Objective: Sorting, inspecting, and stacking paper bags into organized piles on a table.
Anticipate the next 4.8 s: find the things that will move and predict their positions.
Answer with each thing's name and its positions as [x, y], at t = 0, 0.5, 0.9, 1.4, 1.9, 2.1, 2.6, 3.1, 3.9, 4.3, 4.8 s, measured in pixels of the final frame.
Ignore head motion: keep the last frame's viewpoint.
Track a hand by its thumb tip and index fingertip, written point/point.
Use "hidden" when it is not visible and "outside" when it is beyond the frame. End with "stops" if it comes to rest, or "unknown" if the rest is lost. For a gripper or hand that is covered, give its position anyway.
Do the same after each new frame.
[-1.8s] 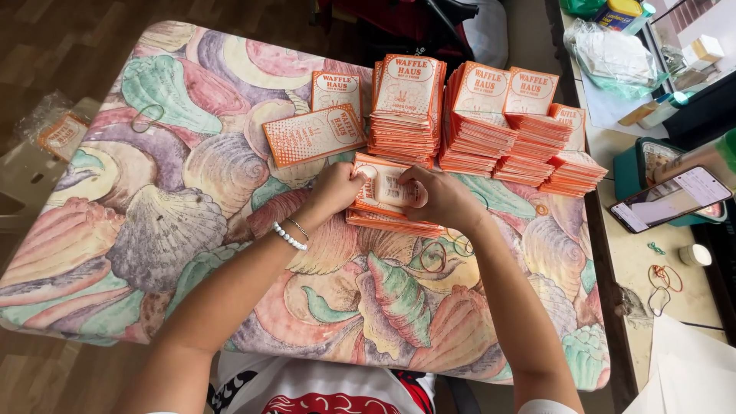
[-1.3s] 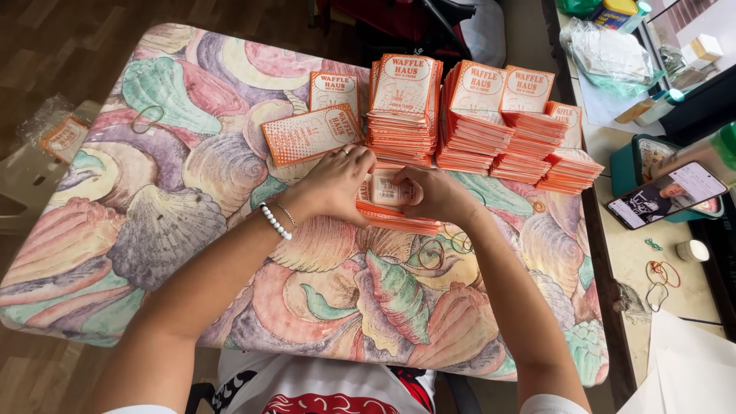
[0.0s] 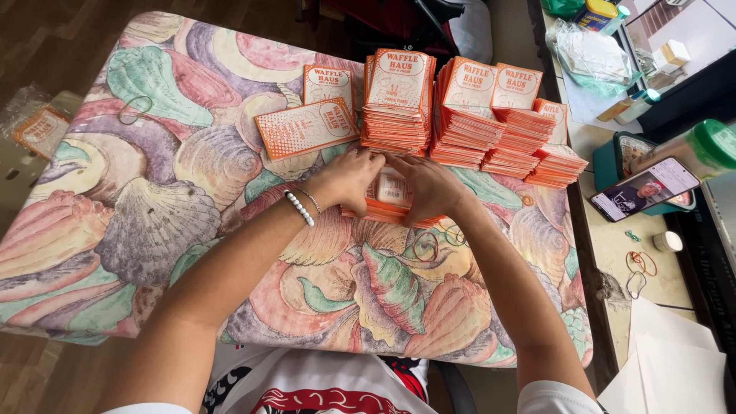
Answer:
left hand: [358, 219]/[377, 169] [371, 170]/[340, 152] [379, 170]/[349, 154] [363, 215]/[371, 168] [363, 206]/[362, 172] [368, 204]/[366, 178] [360, 199]/[362, 192] [361, 203]/[365, 191] [360, 190]/[365, 186] [357, 188]/[363, 188] [364, 181]/[367, 180]
right hand: [405, 230]/[383, 153] [493, 172]/[476, 170] [451, 202]/[449, 180] [426, 225]/[463, 169] [432, 218]/[446, 184] [431, 214]/[435, 200] [402, 207]/[408, 198] [397, 203]/[404, 193] [400, 199]/[401, 197] [395, 202]/[401, 197] [381, 212]/[380, 209]

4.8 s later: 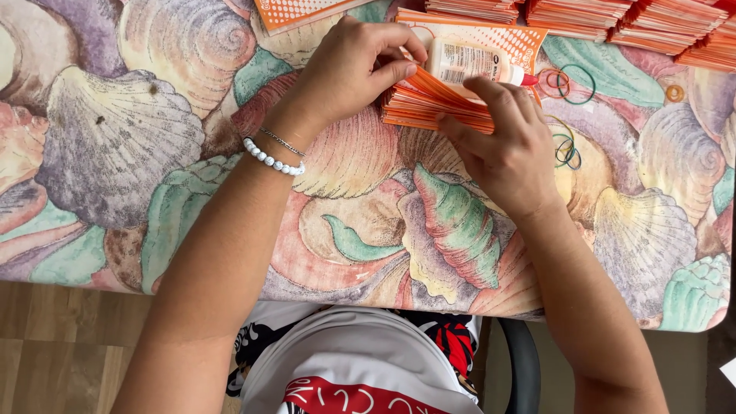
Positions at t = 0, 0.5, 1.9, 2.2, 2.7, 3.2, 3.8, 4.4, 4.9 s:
short stack of orange paper bags: [458, 83] [446, 81] [428, 92] [424, 98] [423, 99] [423, 95] [457, 62] stops
Waffle Haus paper bag: [308, 8] [308, 8] hidden hidden hidden hidden outside [333, 15] outside
left hand: [416, 67]/[422, 65] [413, 70]/[416, 71] [406, 89]/[420, 78] [404, 86]/[391, 85] [396, 104]/[377, 89] [394, 93]/[413, 84] [329, 32]/outside [315, 16]/outside [270, 8]/outside
right hand: [444, 120]/[442, 116] [440, 122]/[426, 98] [429, 101]/[452, 69] [428, 100]/[454, 73] [431, 98]/[451, 68] [416, 109]/[454, 64] [450, 116]/[476, 73] [463, 112]/[487, 73] [419, 16]/outside

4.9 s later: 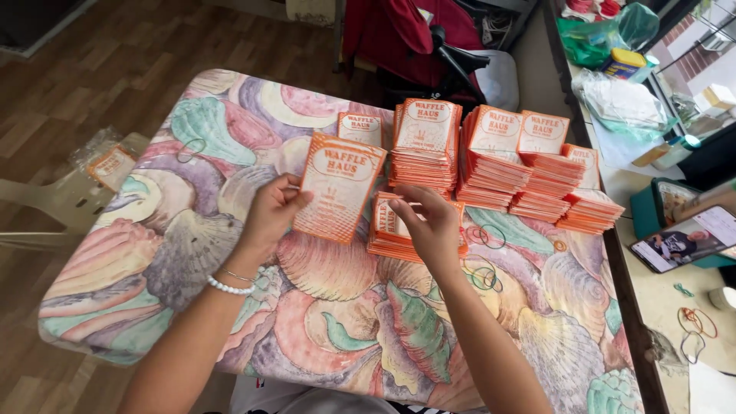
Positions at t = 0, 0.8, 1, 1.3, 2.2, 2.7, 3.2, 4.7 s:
Waffle Haus paper bag: [339, 187] [346, 211] [348, 221] [336, 220] [272, 317] [322, 344] stops
Waffle Haus paper bag: hidden [350, 193] [372, 171] [461, 194] [271, 318] [292, 355] stops
thin bunch of Waffle Haus bags: [360, 129] [360, 129] [360, 129] [360, 129] [363, 144] [341, 151] [345, 262] [316, 287]
left hand: [313, 192]/[310, 184] [331, 226]/[336, 219] [331, 229]/[337, 225] [327, 223]/[330, 221] [277, 285]/[298, 277] [341, 244]/[310, 195] [309, 239]/[312, 243] [244, 300]/[242, 297]
right hand: [390, 204]/[398, 190] [384, 188]/[391, 182] [424, 171]/[430, 169] [541, 177]/[561, 171] [355, 162]/[384, 133] [344, 165]/[359, 119] [385, 235]/[397, 230] [389, 282]/[394, 272]

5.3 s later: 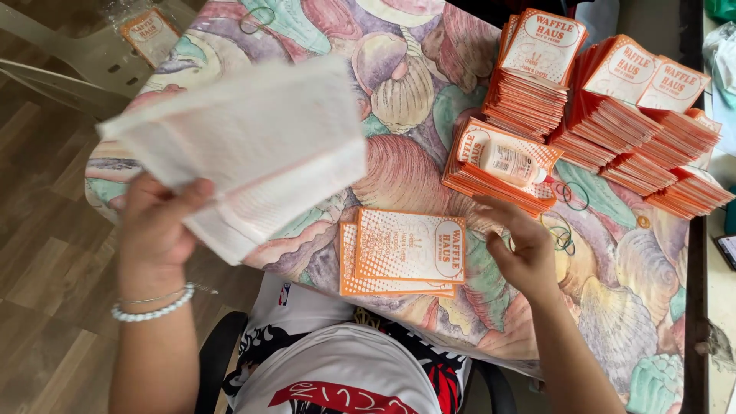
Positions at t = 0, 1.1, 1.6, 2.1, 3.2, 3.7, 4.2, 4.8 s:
thin bunch of Waffle Haus bags: [247, 155] [426, 257] [408, 257] stops
thick stack of Waffle Haus bags: [538, 55] [538, 55] [538, 55] [526, 62] [390, 16] [420, 41] [430, 31] [415, 61]
left hand: [212, 187]/[206, 165] [353, 243]/[396, 249] [347, 225]/[411, 226] [494, 47]/[471, 56] [386, 45]/[376, 19] [409, 44]/[406, 49] [408, 60]/[409, 18] [397, 77]/[399, 58]
right hand: [483, 231]/[470, 212] [476, 234]/[467, 219] [527, 171]/[532, 149] [539, 73]/[542, 78] [411, 74]/[438, 26] [415, 85]/[409, 68] [416, 48]/[421, 49] [550, 54]/[562, 49]

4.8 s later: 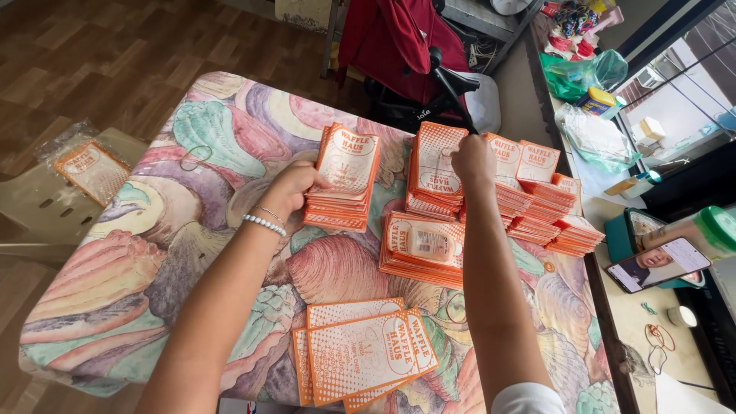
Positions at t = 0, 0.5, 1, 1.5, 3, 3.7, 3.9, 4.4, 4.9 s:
thick stack of Waffle Haus bags: [344, 173] [349, 176] [335, 171] [343, 175] [374, 179] stops
Waffle Haus paper bag: hidden hidden hidden hidden [389, 147] [416, 296] [410, 297] [401, 266] [397, 262]
left hand: [331, 187]/[331, 169] [326, 193]/[335, 156] [308, 191]/[277, 143] [315, 199]/[300, 148] [366, 139]/[331, 117] [369, 316]/[389, 288] [376, 283]/[382, 272] [357, 245]/[358, 252] [354, 242]/[357, 248]
right hand: [449, 153]/[457, 147] [371, 173]/[360, 125] [368, 155]/[367, 143] [376, 195]/[391, 159] [412, 146]/[414, 138] [418, 282]/[416, 263] [427, 271]/[417, 262] [435, 259]/[444, 274] [439, 265]/[442, 269]

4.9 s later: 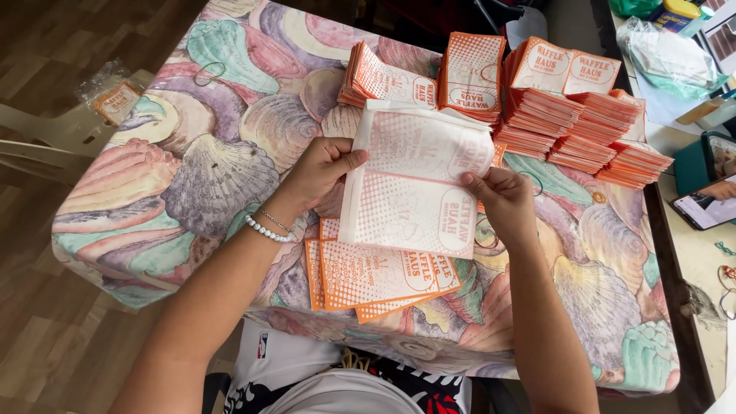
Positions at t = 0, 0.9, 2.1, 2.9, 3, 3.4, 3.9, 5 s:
Waffle Haus paper bag: [414, 181] [399, 265] hidden hidden hidden [395, 293] stops
Waffle Haus paper bag: hidden [240, 178] [393, 268] [387, 267] [414, 254] [397, 272] [387, 271] [387, 271]
Waffle Haus paper bag: hidden [225, 185] [352, 238] [337, 245] [314, 234] [249, 212] [399, 272] [400, 279]
Waffle Haus paper bag: [394, 78] [394, 78] [394, 78] [394, 78] [394, 78] [394, 78] [394, 78] [406, 115]
left hand: [366, 152]/[369, 160] [180, 188]/[185, 181] [339, 241]/[333, 232] [326, 237]/[317, 211] [298, 223]/[288, 204] [197, 200]/[200, 180] [345, 290]/[377, 236] [351, 119]/[341, 100]
right hand: [460, 177]/[464, 183] [436, 254]/[423, 240] [449, 229]/[457, 233] [458, 233]/[465, 244] [479, 224]/[484, 232] [465, 255]/[445, 258] [490, 261]/[462, 248] [505, 225]/[507, 205]

